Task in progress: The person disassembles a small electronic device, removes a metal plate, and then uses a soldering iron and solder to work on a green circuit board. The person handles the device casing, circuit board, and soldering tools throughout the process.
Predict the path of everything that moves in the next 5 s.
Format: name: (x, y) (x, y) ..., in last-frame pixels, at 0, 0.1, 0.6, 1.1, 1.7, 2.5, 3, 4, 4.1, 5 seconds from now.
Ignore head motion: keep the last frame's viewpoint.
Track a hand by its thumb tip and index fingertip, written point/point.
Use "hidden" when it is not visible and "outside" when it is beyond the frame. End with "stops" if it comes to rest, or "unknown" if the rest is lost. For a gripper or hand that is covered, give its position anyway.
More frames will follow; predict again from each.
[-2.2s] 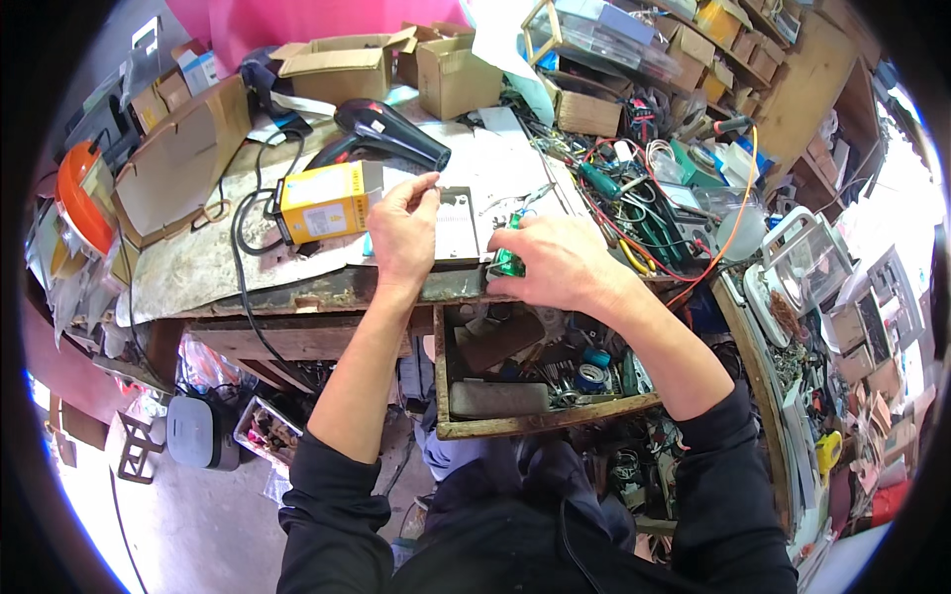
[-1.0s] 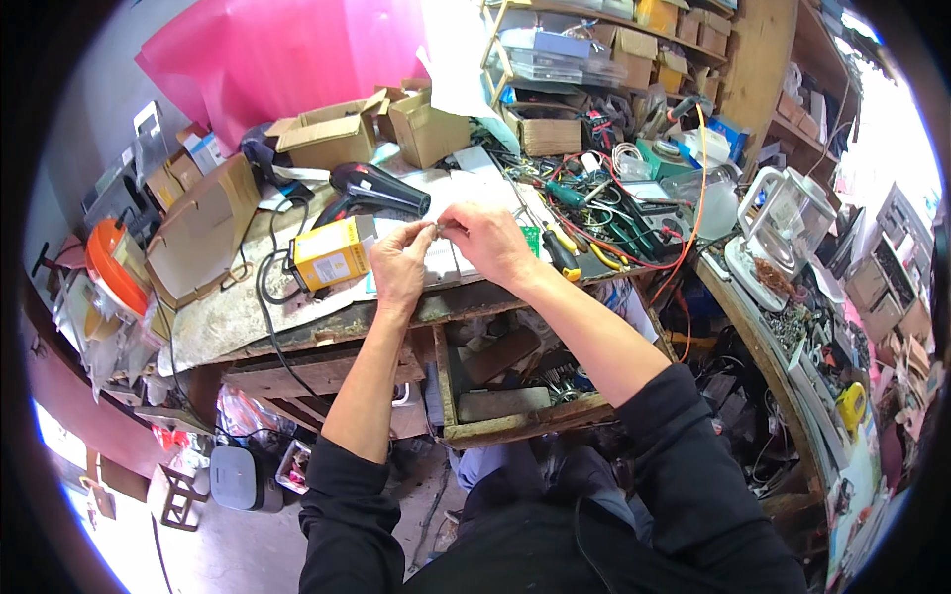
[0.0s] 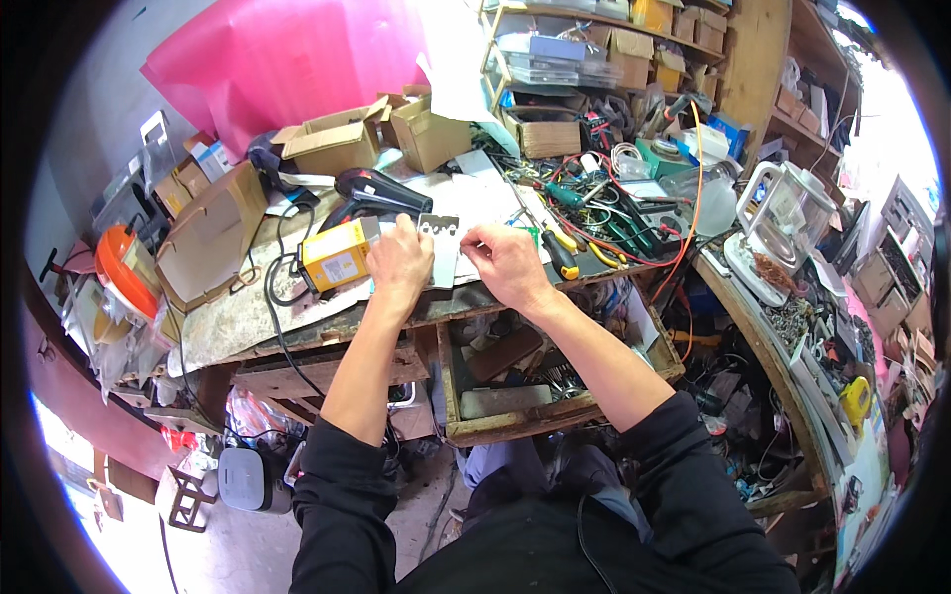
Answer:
gray plastic casing cover: (437, 249) (438, 247) (444, 251) (460, 268) (480, 291) (479, 305) (476, 318) (475, 333) stops
small metal clip: (461, 245) (460, 243) (458, 240) (467, 249) (471, 254) (468, 269) (461, 275) (458, 295) (458, 295) (452, 303)
left hand: (421, 233)/(408, 232) (425, 228)/(411, 224) (433, 243)/(432, 224) (451, 262)/(446, 239) (473, 283)/(462, 249) (474, 292)/(452, 258) (465, 304)/(458, 277) (467, 322)/(453, 281) (468, 323)/(454, 282) (463, 327)/(451, 289)
right hand: (469, 248)/(468, 245) (469, 245)/(469, 240) (469, 245)/(466, 240) (478, 254)/(476, 247) (485, 261)/(485, 252) (478, 273)/(482, 267) (477, 271)/(472, 263) (472, 295)/(468, 285) (472, 297)/(469, 286) (465, 300)/(459, 291)

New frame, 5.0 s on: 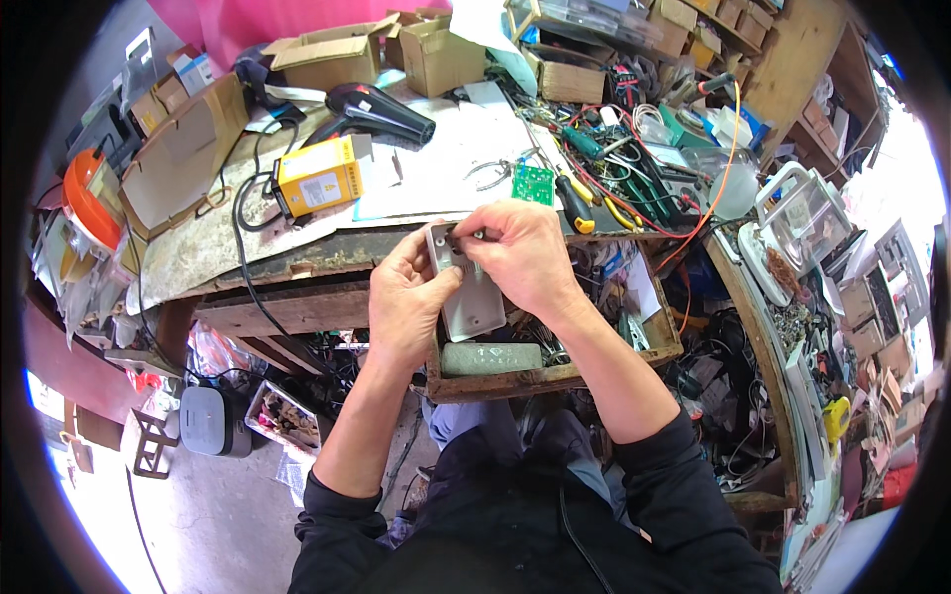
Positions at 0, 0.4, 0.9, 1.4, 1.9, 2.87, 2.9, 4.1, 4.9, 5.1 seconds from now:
gray plastic casing cover: (467, 282) (465, 283) (464, 288) (465, 285) (469, 290) (473, 298) (473, 298) (468, 312) (466, 324) (483, 331)
small metal clip: (452, 241) (452, 243) hidden hidden hidden hidden hidden hidden (461, 291) (466, 302)
right hand: (467, 240)/(460, 228) (465, 244)/(461, 235) (470, 258)/(479, 247) (474, 261)/(503, 232) (478, 266)/(478, 256) (480, 267)/(478, 257) (480, 267)/(478, 258) (470, 279)/(481, 261) (485, 337)/(493, 282) (501, 337)/(506, 286)

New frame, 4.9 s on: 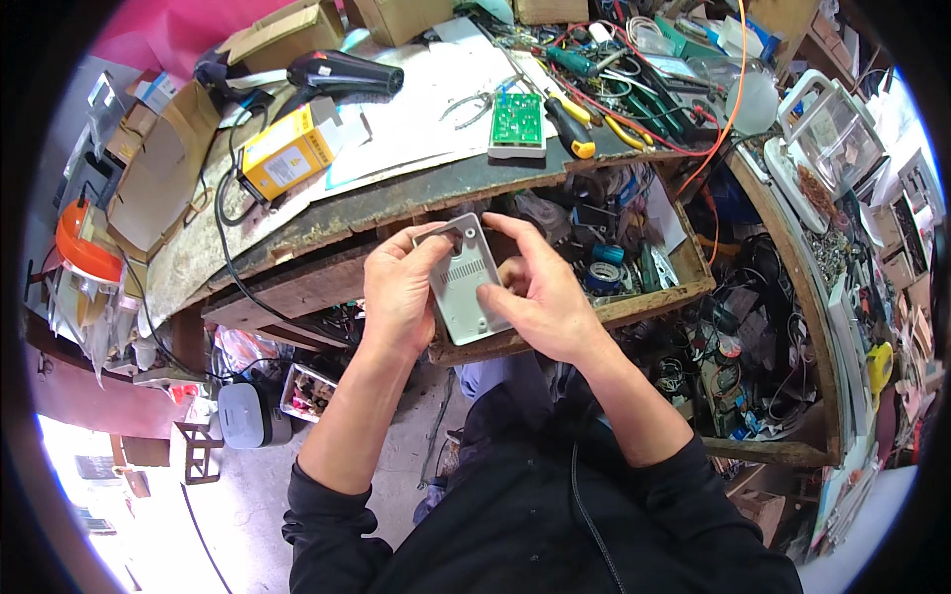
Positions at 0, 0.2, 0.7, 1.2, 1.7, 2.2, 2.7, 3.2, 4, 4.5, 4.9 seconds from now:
gray plastic casing cover: (464, 279) (484, 285) (497, 292) (498, 300) (498, 304) (500, 300) (508, 293) (511, 298) stops
small metal clip: (453, 244) (462, 255) (471, 269) (472, 279) (470, 286) (470, 294) (479, 297) hidden hidden (494, 297) (483, 300)
left hand: (447, 236)/(450, 227) (458, 250)/(457, 240) (469, 266)/(470, 251) (471, 278)/(475, 268) (470, 281)/(475, 277) (465, 280)/(476, 281) (467, 282)/(480, 288) (479, 286)/(491, 293) (474, 282)/(493, 286) stops
right hand: (485, 292)/(489, 228) (504, 290)/(503, 231) (518, 286)/(510, 245) (517, 291)/(505, 261) (515, 294)/(502, 267) (517, 288)/(502, 270) (543, 271)/(541, 249) (507, 307)/(511, 298) (503, 300)/(505, 289) (512, 292)/(515, 286) (497, 303)/(498, 295)

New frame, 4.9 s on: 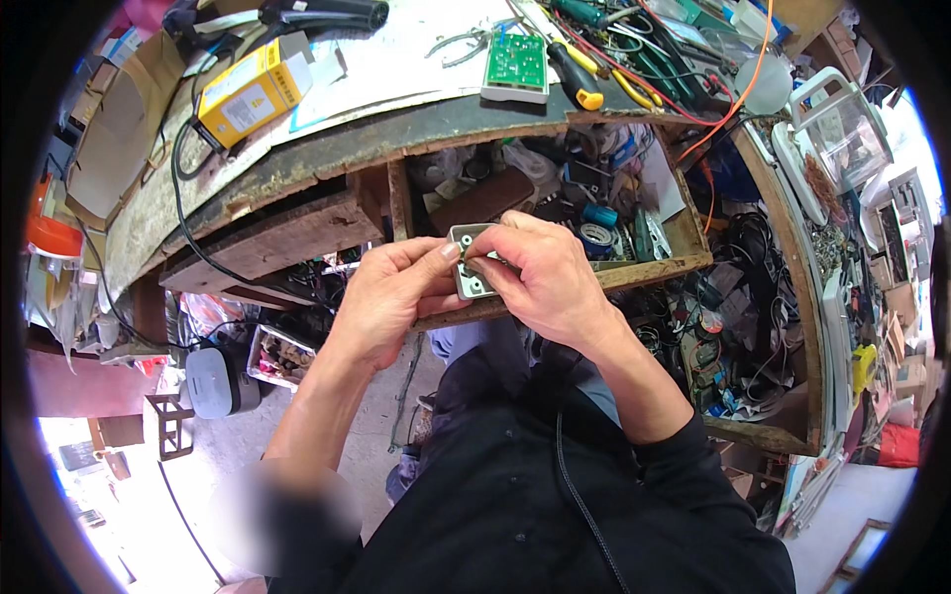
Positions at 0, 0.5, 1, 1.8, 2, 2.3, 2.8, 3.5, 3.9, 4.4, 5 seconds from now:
gray plastic casing cover: (498, 261) (494, 262) (485, 263) (483, 260) (482, 258) (486, 260) (478, 267) (486, 279) (485, 283) stops
left hand: (449, 244)/(469, 246) (447, 248)/(467, 250) (441, 251)/(458, 257) (445, 267)/(450, 252) (443, 260)/(450, 245) (443, 256)/(450, 240) (442, 259)/(452, 248) (454, 266)/(461, 258) (455, 278)/(461, 265) stops
right hand: (481, 263)/(483, 254) (480, 264)/(478, 256) (471, 265)/(479, 261) (477, 282)/(474, 269) (473, 288)/(472, 272) (478, 287)/(471, 266) (517, 238)/(508, 226) (472, 266)/(486, 255) (471, 272)/(487, 258) stops

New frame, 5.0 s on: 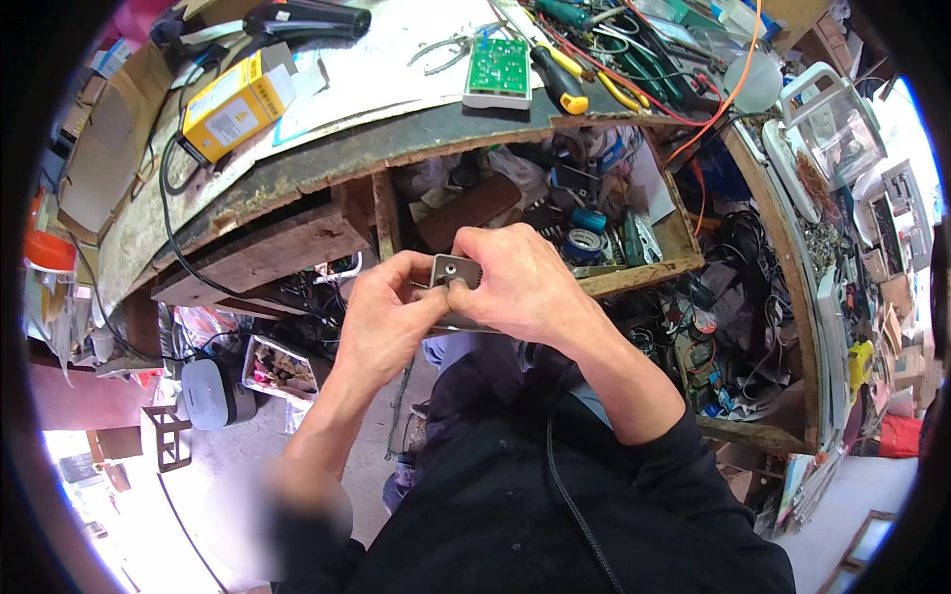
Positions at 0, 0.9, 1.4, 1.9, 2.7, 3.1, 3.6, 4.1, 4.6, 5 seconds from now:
left hand: (450, 289)/(447, 276) (446, 284)/(446, 262) (448, 281)/(449, 263) (452, 281)/(449, 269) (442, 273)/(452, 263) stops
right hand: (462, 284)/(472, 267) (470, 270)/(462, 254) (463, 265)/(463, 250) (458, 273)/(457, 244) (463, 271)/(460, 246) (455, 266)/(458, 242) (461, 268)/(456, 250) (464, 269)/(460, 253) (458, 273)/(458, 249) (453, 272)/(457, 240)

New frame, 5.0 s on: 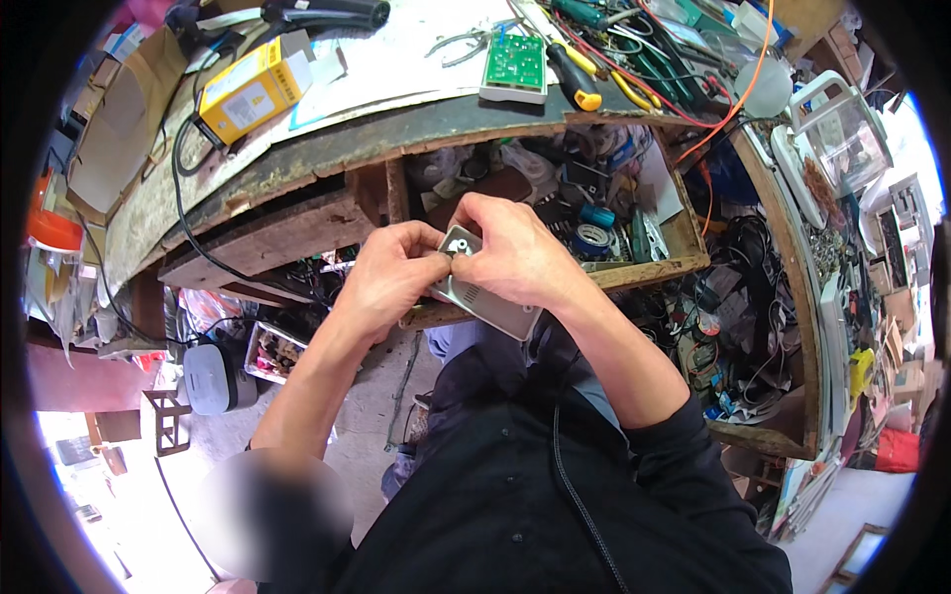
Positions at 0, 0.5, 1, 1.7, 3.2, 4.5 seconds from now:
gray plastic casing cover: (486, 287) (485, 285) (482, 288) (483, 274) (483, 279) (464, 264)
small metal clip: (456, 261) (455, 262) (452, 259) (461, 241) (465, 242) (456, 218)
left hand: (454, 263)/(458, 253) (451, 265)/(452, 255) (449, 260)/(450, 251) (456, 234)/(464, 227) (461, 246)/(466, 231) (459, 223)/(452, 194)
right hand: (462, 261)/(467, 230) (469, 260)/(459, 245) (463, 264)/(453, 241) (469, 246)/(466, 216) (476, 250)/(471, 219) (470, 239)/(476, 196)

